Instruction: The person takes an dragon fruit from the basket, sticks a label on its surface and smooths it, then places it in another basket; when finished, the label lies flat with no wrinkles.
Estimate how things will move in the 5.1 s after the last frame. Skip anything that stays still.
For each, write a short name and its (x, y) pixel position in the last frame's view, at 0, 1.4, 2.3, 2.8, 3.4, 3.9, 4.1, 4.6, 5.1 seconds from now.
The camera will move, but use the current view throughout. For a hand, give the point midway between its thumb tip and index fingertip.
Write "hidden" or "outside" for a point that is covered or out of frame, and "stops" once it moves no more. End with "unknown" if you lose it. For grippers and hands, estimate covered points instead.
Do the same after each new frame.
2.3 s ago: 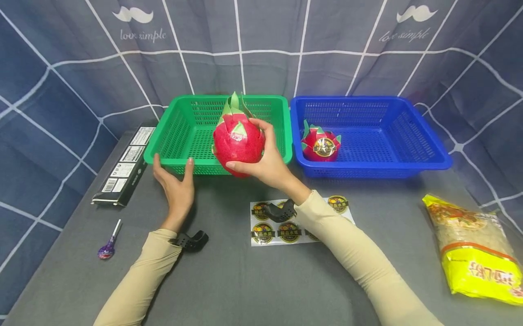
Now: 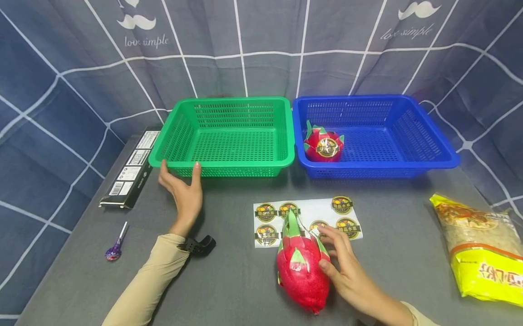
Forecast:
round black and gold label sticker: (342, 205) (342, 205) (339, 205) (339, 207) (337, 206) (327, 213) (324, 220) (316, 245) (316, 249)
right hand: (316, 246) (341, 200) (343, 203) (342, 208) (341, 205) (328, 213) (323, 221) (316, 244) (316, 248)

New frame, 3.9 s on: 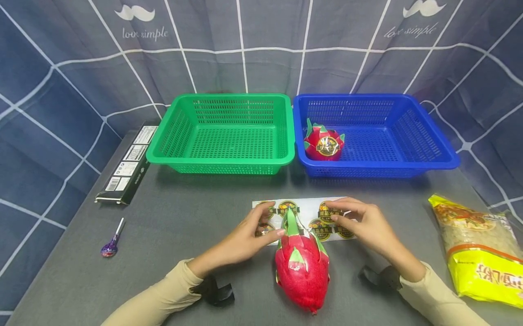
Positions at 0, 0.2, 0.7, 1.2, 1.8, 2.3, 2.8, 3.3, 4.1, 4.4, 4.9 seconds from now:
large red dragon fruit: (302, 269) (302, 269) (303, 269) (302, 268) (292, 249) (282, 227) (281, 224) (281, 225) (279, 224) (281, 223) (282, 227)
round black and gold label sticker: (328, 213) (325, 220) (317, 246) (317, 250) (324, 241) (311, 247) (307, 244) (302, 237) (302, 238) (303, 238) (308, 244)
left hand: (278, 220) (285, 232) (295, 245) (296, 245) (283, 228) (269, 212) (268, 211) (269, 212) (265, 212) (265, 214) (274, 223)
right hand: (328, 213) (324, 220) (317, 243) (316, 248) (322, 238) (311, 243) (305, 241) (298, 235) (295, 230) (297, 225) (294, 230)

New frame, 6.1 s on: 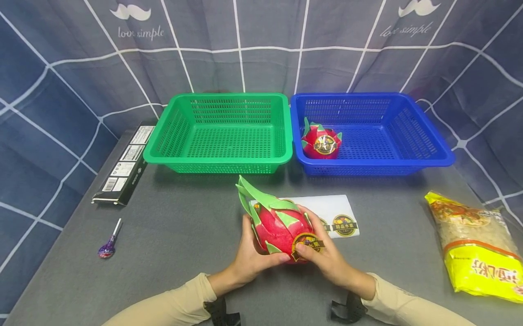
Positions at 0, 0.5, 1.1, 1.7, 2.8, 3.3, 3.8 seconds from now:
large red dragon fruit: (284, 232) (282, 230) (284, 232) (286, 235) (287, 247) (290, 249) (303, 233)
round black and gold label sticker: (306, 246) (301, 241) (300, 245) (300, 248) (304, 268) (308, 266) (324, 247)
left hand: (275, 231) (274, 228) (274, 228) (276, 230) (284, 241) (283, 242) (283, 235)
right hand: (295, 227) (297, 218) (296, 218) (300, 219) (282, 256) (285, 256) (303, 233)

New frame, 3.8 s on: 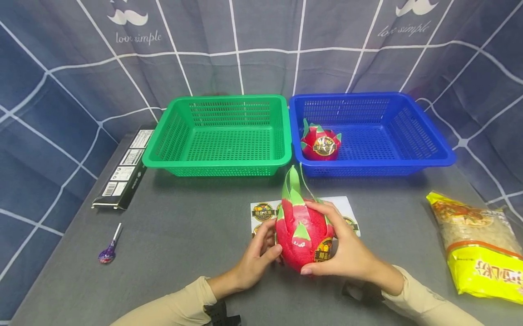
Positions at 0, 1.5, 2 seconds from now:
large red dragon fruit: (303, 235) (377, 125) (368, 132)
round black and gold label sticker: (324, 250) (389, 134) (377, 134)
left hand: (283, 237) (312, 149) (312, 149)
right hand: (303, 236) (385, 115) (372, 117)

